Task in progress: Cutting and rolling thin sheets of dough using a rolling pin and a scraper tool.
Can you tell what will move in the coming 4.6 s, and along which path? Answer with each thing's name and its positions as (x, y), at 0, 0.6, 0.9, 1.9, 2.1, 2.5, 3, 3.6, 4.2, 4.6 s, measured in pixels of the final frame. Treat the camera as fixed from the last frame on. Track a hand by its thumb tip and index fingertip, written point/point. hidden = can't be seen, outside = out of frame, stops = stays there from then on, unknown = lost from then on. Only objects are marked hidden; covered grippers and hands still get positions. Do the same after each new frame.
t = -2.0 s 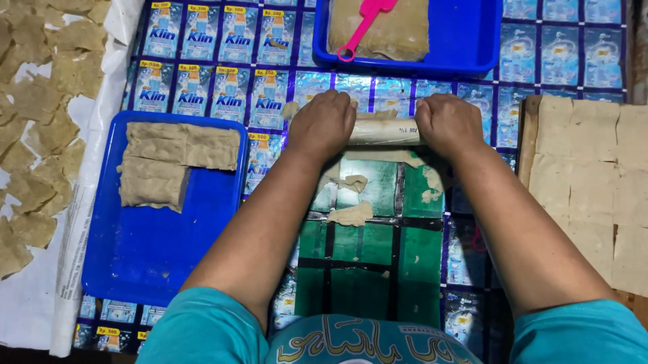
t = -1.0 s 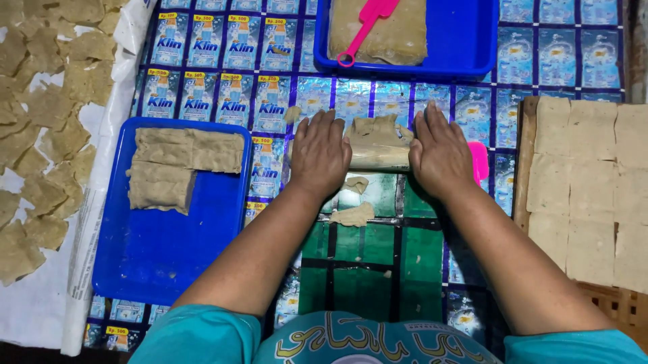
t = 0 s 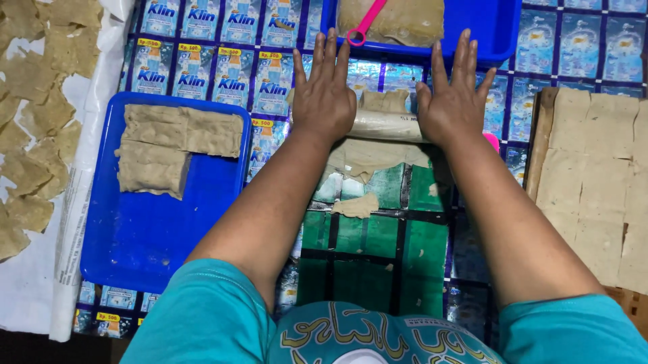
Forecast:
pale rolling pin: (379, 125) (368, 160) (370, 150) (371, 145) (368, 157) (353, 232) (346, 230) (356, 246) (352, 246) (354, 251)
ragged sheet of dough: (377, 148) (382, 131) (381, 124) (378, 119) (382, 128) (378, 140) stops
small dough scrap: (356, 206) (356, 206) (356, 206) (356, 206) (356, 206) (356, 206) (356, 206) (353, 214) (341, 224) (332, 221)
left hand: (342, 89)/(342, 40) (346, 155)/(340, 126) (348, 142)/(340, 113) (352, 139)/(345, 109) (343, 169)/(344, 137) (322, 216)/(334, 211) (314, 225)/(332, 210) (323, 233)/(342, 219) (321, 234)/(340, 218) (321, 235)/(341, 223)
right hand: (421, 81)/(442, 43) (405, 166)/(432, 133) (404, 150)/(431, 119) (405, 136)/(421, 100) (400, 172)/(420, 137) (404, 187)/(404, 184) (366, 187)/(370, 180) (374, 208)/(375, 193) (359, 222)/(359, 205) (351, 229)/(350, 216)

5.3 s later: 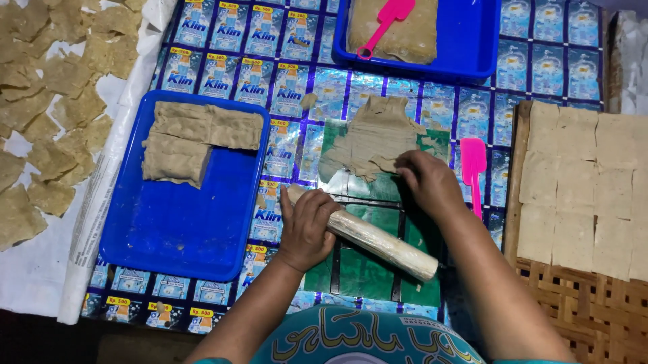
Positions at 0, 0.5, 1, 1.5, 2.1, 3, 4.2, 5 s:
pale rolling pin: (361, 233) (375, 153) (372, 157) (372, 152) (380, 170) (390, 134) (388, 162) (315, 141)
pink plastic scraper: (474, 180) (474, 180) (474, 180) (474, 180) (474, 180) (474, 180) (493, 164) (423, 219)
ragged sheet of dough: (379, 138) (382, 126) (380, 128) (377, 130) (386, 140) (388, 150) stops
left hand: (325, 225)/(339, 206) (353, 166)/(354, 134) (353, 139)/(348, 119) (343, 131)/(339, 108) (349, 176)/(344, 150) (364, 100)/(358, 76) (345, 202)/(334, 172) (326, 195)/(314, 164)
right hand: (400, 172)/(402, 163) (411, 137)/(420, 130) (414, 137)/(419, 111) (409, 130)/(421, 100) (415, 164)/(435, 138) (427, 95)/(448, 66) (483, 168)/(501, 168) (419, 227)/(424, 240)

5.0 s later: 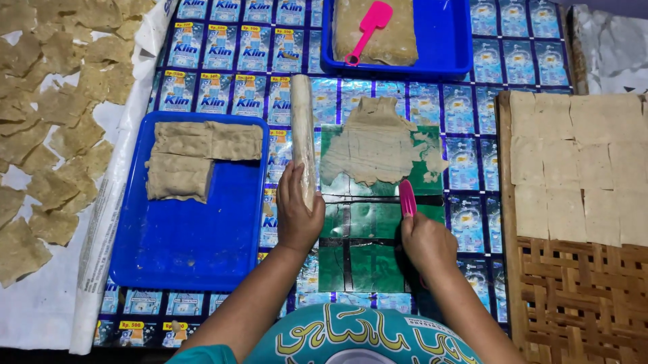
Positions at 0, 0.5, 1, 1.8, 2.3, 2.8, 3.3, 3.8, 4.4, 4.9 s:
pink plastic scraper: (408, 205) (405, 186) (405, 149) (354, 200) (355, 174) (355, 142) (429, 165) (420, 170) (387, 165) (430, 143)
right hand: (406, 218)/(412, 232) (403, 194)/(406, 210) (403, 157)/(409, 171) (356, 215)/(364, 210) (357, 187)/(366, 182) (357, 153)/(366, 148) (437, 174)/(436, 169) (425, 178)/(424, 173) (392, 177)/(391, 169) (437, 148)/(439, 145)

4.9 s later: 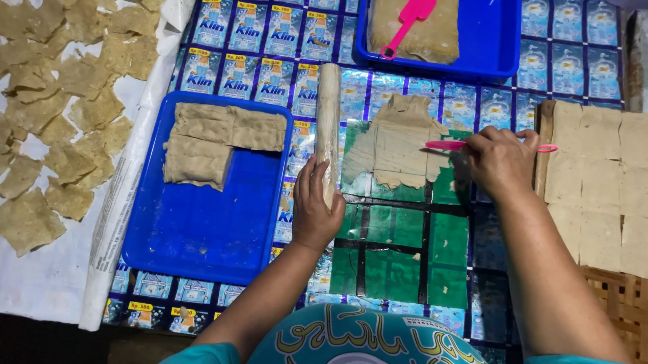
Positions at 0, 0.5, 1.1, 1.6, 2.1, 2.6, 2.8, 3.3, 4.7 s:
pink plastic scraper: (463, 146) (446, 142) (440, 143) (455, 191) (476, 157) (438, 207) (417, 207) (474, 196) (454, 189)
thin cut dough square: hidden hidden hidden (401, 150) (401, 150) (401, 150) (401, 150) (401, 150) (378, 142)
left hand: (337, 193)/(325, 162) (337, 192)/(329, 162) (336, 193)/(328, 162) (334, 192)/(326, 162) (334, 192)/(326, 163) (334, 193)/(326, 163) (334, 194)/(326, 165) (334, 195)/(326, 166) (380, 137)/(375, 131)
right hand: (469, 150)/(471, 147) (450, 147)/(452, 147) (443, 154)/(442, 146) (457, 206)/(450, 191) (488, 165)/(488, 167) (436, 213)/(432, 222) (422, 228)/(423, 223) (477, 219)/(481, 213) (425, 186)/(419, 165)

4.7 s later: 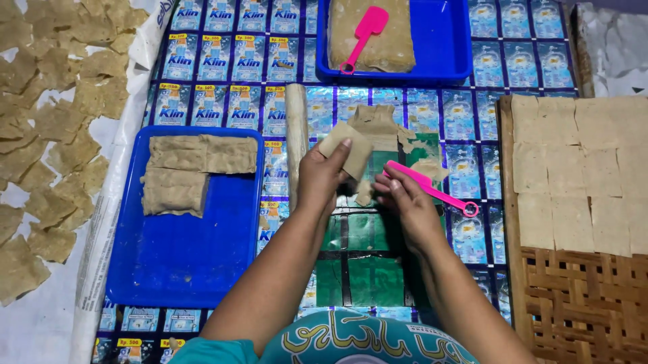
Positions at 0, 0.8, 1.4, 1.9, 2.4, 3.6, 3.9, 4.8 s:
pink plastic scraper: (425, 186) (415, 178) (415, 178) (415, 178) (415, 178) (422, 174) (393, 206) (370, 153)
thin cut dough square: (345, 148) (533, 251) outside outside outside hidden hidden hidden
left hand: (348, 143)/(343, 138) (463, 242)/(453, 234) (460, 241)/(460, 234) (461, 239)/(460, 233) (461, 239)/(461, 233) (362, 223)/(360, 204) (357, 224)/(341, 194) (350, 218)/(330, 185)
right hand: (395, 184)/(388, 166) (550, 255)/(551, 250) outside outside outside (442, 199)/(432, 183) (419, 217)/(402, 209) (386, 171)/(378, 160)

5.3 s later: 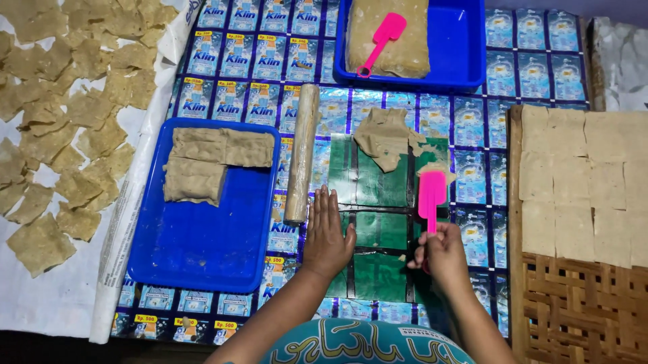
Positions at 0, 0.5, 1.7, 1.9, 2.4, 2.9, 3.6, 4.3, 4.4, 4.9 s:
pale rolling pin: (302, 153) (302, 153) (302, 153) (302, 153) (302, 153) (301, 156) (378, 145) (376, 147) (376, 151) (374, 166)
pink plastic scraper: (431, 207) (443, 195) (437, 160) (413, 186) (399, 159) (364, 215) stops
ragged sheet of dough: (384, 136) (384, 136) (384, 136) (384, 136) (380, 136) (378, 134) (384, 119) (379, 121) (377, 123) (375, 136)
left hand: (350, 226)/(333, 192) (350, 226)/(335, 194) (351, 229)/(337, 198) (351, 230)/(338, 198) (344, 227)/(341, 195) (310, 194)/(286, 160) (363, 159)/(368, 128) (348, 128)/(342, 102) (347, 134)/(342, 110) (348, 167)/(341, 145)
right hand: (431, 234)/(434, 227) (437, 216)/(443, 207) (460, 194)/(448, 170) (431, 189)/(431, 185) (413, 171)/(418, 167) (384, 164)/(388, 142) (411, 126)/(425, 131) (409, 131)/(415, 110) (406, 137)/(415, 115) (402, 170)/(416, 143)

